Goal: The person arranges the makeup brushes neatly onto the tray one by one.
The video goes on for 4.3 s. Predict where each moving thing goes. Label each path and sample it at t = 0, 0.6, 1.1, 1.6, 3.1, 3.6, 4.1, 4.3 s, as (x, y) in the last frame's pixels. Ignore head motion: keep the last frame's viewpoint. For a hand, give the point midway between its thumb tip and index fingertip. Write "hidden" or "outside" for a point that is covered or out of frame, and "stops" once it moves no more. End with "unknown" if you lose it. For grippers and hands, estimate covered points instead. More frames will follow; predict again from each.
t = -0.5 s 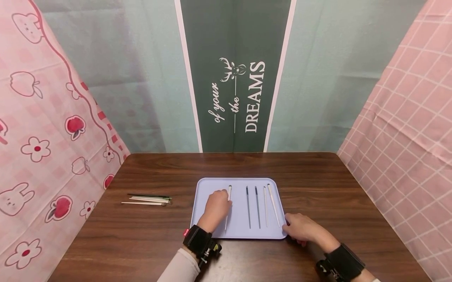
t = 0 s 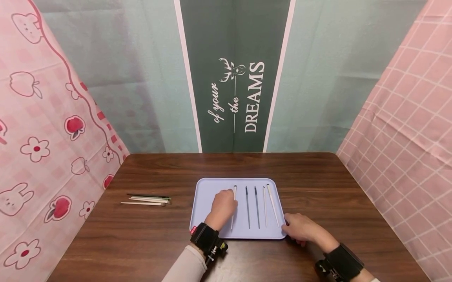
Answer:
left hand: (237, 203) (241, 201) (242, 201) (242, 202) (209, 204) (187, 205) (171, 207) (165, 207)

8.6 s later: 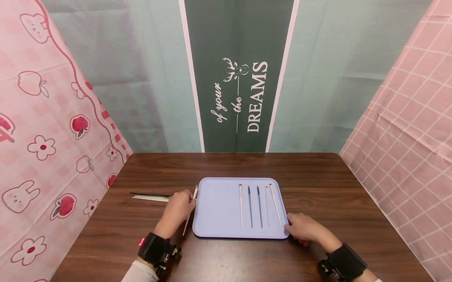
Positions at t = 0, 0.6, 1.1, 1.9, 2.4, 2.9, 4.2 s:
white makeup brush with gray bristles: (190, 210) (201, 208) (213, 208) (223, 208) (227, 207) (231, 206) (233, 207)
left hand: (196, 203) (207, 202) (216, 201) (227, 199) (232, 198) (236, 198) (237, 198)

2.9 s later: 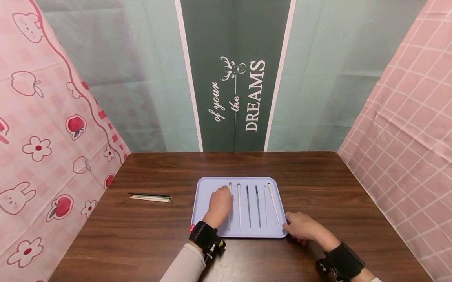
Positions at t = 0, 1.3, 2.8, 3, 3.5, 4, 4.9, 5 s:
left hand: (234, 198) (235, 197) (222, 198) (215, 199) (195, 203) (177, 204) (158, 205) (157, 205)

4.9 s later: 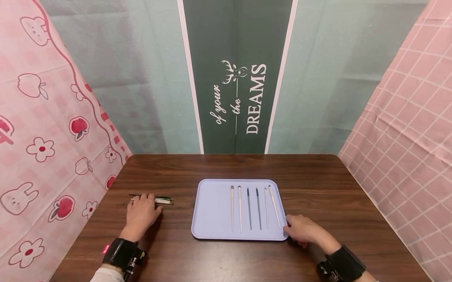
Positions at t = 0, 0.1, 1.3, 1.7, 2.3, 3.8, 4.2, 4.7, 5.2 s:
white makeup brush with taupe bristles: (156, 201) (156, 201) (155, 204) (155, 207) (159, 202) (176, 204) (183, 204) (191, 204) (197, 204)
left hand: (159, 206) (158, 206) (157, 207) (157, 210) (162, 204) (179, 201) (186, 200) (195, 200) (202, 199)

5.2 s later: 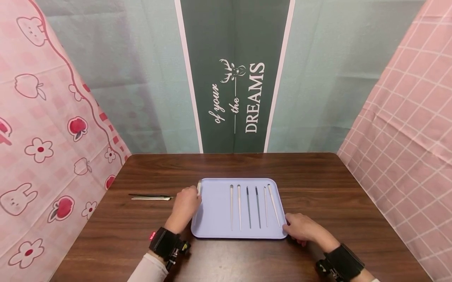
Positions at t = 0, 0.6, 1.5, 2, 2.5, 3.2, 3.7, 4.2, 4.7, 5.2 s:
white makeup brush with taupe bristles: (196, 203) (206, 203) (216, 205) (220, 205) stops
left hand: (202, 198) (209, 199) (219, 199) (223, 200) (224, 201) (224, 202) (224, 202) (218, 202) (195, 202) (177, 203)

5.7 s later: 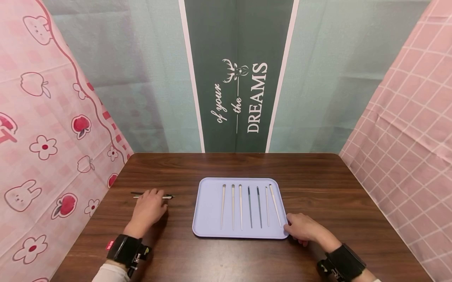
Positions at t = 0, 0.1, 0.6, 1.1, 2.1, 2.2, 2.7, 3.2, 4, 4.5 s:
white makeup brush with dark tip: (154, 197) (154, 197) (154, 197) (156, 197) (158, 198) (158, 198) (156, 201) (157, 202) (173, 206) (185, 205)
left hand: (166, 203) (163, 203) (159, 205) (159, 204) (161, 202) (161, 202) (161, 202) (163, 201) (177, 200) (189, 198)

